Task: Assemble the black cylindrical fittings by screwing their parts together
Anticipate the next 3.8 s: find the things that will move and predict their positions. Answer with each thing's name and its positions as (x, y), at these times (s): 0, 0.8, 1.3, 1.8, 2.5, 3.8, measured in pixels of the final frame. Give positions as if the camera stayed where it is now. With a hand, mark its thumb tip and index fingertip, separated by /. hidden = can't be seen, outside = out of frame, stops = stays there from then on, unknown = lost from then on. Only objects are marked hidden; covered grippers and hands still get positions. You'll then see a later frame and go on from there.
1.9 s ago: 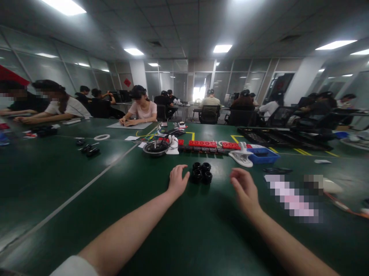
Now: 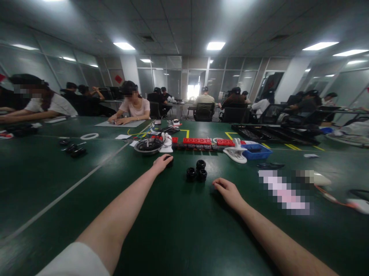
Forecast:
black cylindrical fitting: (169, 162) (142, 177) (154, 213) (181, 223) (201, 217) (202, 215)
left hand: (172, 157)/(172, 157) (145, 173)/(147, 172) (158, 210)/(164, 205) (187, 227)/(193, 221) (206, 220)/(211, 214) (199, 241)/(198, 203)
right hand: (215, 183)/(213, 186) (214, 186)/(211, 187) (213, 187)/(211, 188) (213, 188)/(211, 189) (213, 188)/(211, 189) (208, 195)/(209, 189)

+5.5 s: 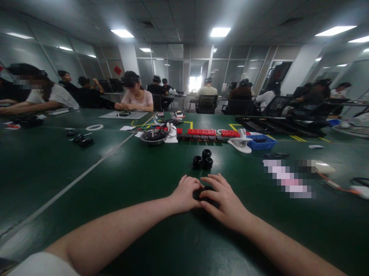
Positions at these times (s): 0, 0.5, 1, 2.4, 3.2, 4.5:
left hand: (205, 206)/(204, 191) (206, 201)/(201, 189) (207, 201)/(200, 188) (206, 200)/(202, 190) (202, 198)/(201, 190) (206, 199)/(200, 187)
right hand: (203, 203)/(200, 199) (208, 198)/(205, 200) (211, 192)/(212, 196) (203, 192)/(204, 183) (198, 199)/(197, 187) (208, 193)/(210, 197)

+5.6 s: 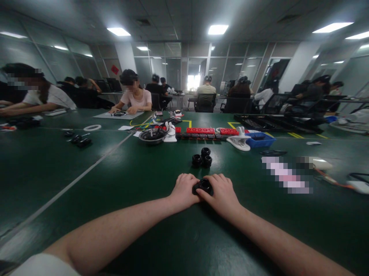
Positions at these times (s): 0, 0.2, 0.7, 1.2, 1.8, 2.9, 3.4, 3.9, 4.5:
left hand: (204, 196)/(201, 187) (204, 197)/(200, 187) (199, 194)/(200, 187) (202, 195)/(200, 187) (202, 194)/(199, 184) (202, 194)/(200, 185) (203, 194)/(200, 186) (198, 193)/(200, 186) (200, 194)/(200, 186)
right hand: (200, 189)/(204, 181) (200, 189)/(204, 181) (199, 190)/(198, 183) (197, 195)/(198, 191) (203, 194)/(203, 195) (197, 191)/(204, 183) (199, 189)/(203, 180) (200, 191)/(198, 183) (200, 197)/(199, 193)

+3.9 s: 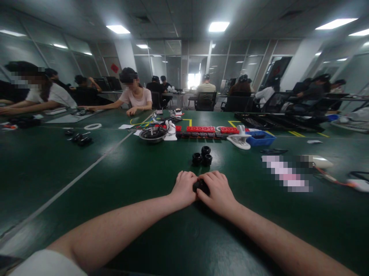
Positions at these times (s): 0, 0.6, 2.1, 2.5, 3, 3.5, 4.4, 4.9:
left hand: (198, 191)/(200, 185) (200, 191)/(200, 184) (206, 194)/(199, 182) (204, 192)/(198, 181) (201, 191)/(197, 184) (197, 188)/(198, 183) (203, 191)/(197, 182) (203, 192)/(196, 182)
right hand: (200, 189)/(199, 181) (200, 194)/(199, 191) (200, 183)/(208, 181) (197, 181)/(204, 179) (200, 184)/(199, 178) (198, 187)/(194, 181) (204, 186)/(207, 190) (202, 182)/(209, 185)

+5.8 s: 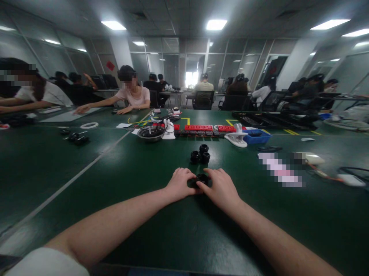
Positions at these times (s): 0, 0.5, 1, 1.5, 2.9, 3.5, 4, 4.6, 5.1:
right hand: (200, 181)/(203, 173) (198, 182)/(202, 176) (198, 183)/(198, 175) (197, 185)/(195, 178) (200, 180)/(207, 184) (197, 181)/(207, 180) (198, 181)/(204, 180) (199, 186)/(196, 182) (199, 188)/(198, 190)

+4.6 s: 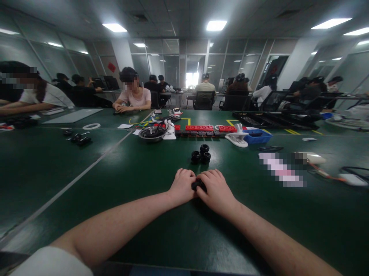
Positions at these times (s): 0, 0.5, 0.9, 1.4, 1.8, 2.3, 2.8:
right hand: (200, 186)/(197, 182) (200, 188)/(199, 190) (203, 185)/(203, 189) (202, 181)/(209, 185) (198, 182)/(207, 178) (198, 180)/(206, 179) (199, 183)/(199, 178)

